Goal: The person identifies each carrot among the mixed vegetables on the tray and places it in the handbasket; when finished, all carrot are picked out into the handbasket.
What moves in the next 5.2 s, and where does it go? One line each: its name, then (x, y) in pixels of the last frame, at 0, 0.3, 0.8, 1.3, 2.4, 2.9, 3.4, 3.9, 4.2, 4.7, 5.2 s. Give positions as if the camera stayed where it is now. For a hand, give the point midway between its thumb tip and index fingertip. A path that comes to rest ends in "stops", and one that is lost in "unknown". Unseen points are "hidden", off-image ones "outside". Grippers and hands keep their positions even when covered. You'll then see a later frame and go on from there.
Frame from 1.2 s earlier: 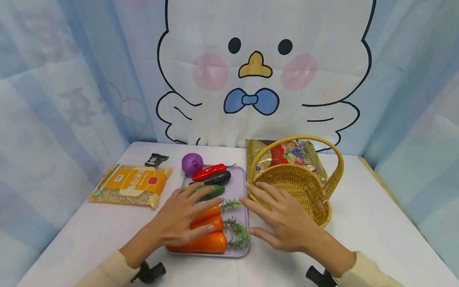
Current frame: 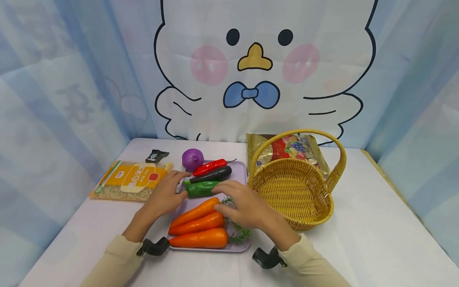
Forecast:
orange carrot with green leaves: (199, 211) (199, 211) (199, 211) (198, 210) (201, 200) (206, 197) (216, 194) (238, 185) (252, 183) (265, 179) (276, 176)
left hand: (191, 183) (191, 186) (183, 189) stops
right hand: (215, 200) (210, 199) (207, 203) (206, 203) (213, 196) (220, 193) (231, 190) (252, 180) (264, 178) (276, 173) (287, 169)

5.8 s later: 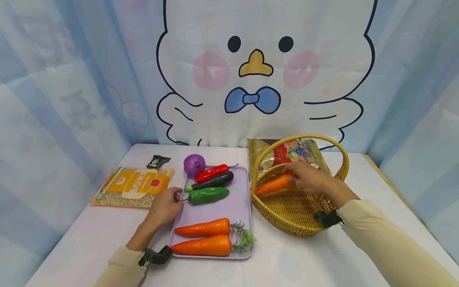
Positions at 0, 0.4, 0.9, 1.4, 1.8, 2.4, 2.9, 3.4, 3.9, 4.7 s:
right hand: (286, 177) (282, 179) (283, 176) (286, 179) (291, 179) (290, 170) (272, 186) (255, 199) (236, 209) (215, 223)

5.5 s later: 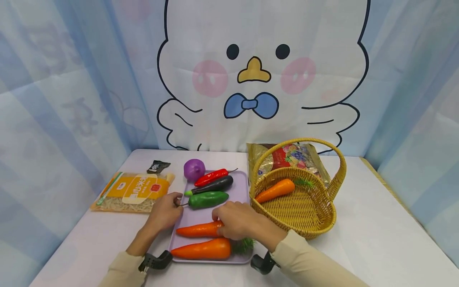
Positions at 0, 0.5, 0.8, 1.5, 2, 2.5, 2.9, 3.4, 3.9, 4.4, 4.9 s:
orange carrot with green leaves: (207, 230) (209, 224) (209, 223) (214, 213) (228, 209) (246, 200) (264, 198) (278, 195) (285, 197) stops
right hand: (218, 227) (221, 223) (221, 222) (226, 213) (240, 209) (259, 201) (276, 197) (288, 196) (293, 198) (291, 195) (293, 192)

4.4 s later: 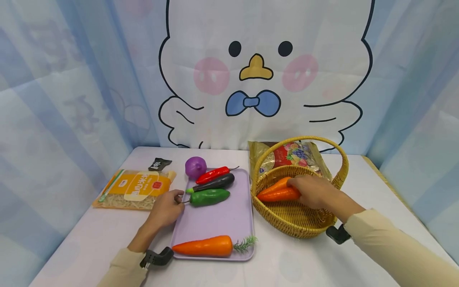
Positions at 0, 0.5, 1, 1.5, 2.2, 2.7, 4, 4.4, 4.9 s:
right hand: (292, 193) (294, 191) (294, 189) (285, 187) (267, 195) (249, 209) (218, 250) (220, 251) (222, 245)

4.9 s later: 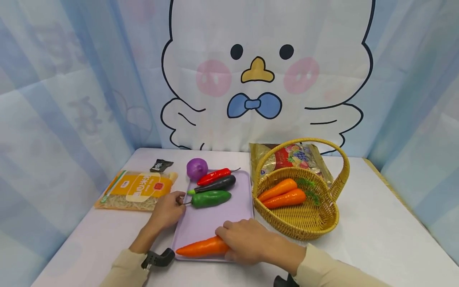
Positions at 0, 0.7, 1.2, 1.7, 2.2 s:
large orange carrot with green leaves: (211, 246) (231, 224) (256, 214) (280, 204) (291, 201)
right hand: (224, 247) (243, 225) (266, 213) (291, 207) (303, 201)

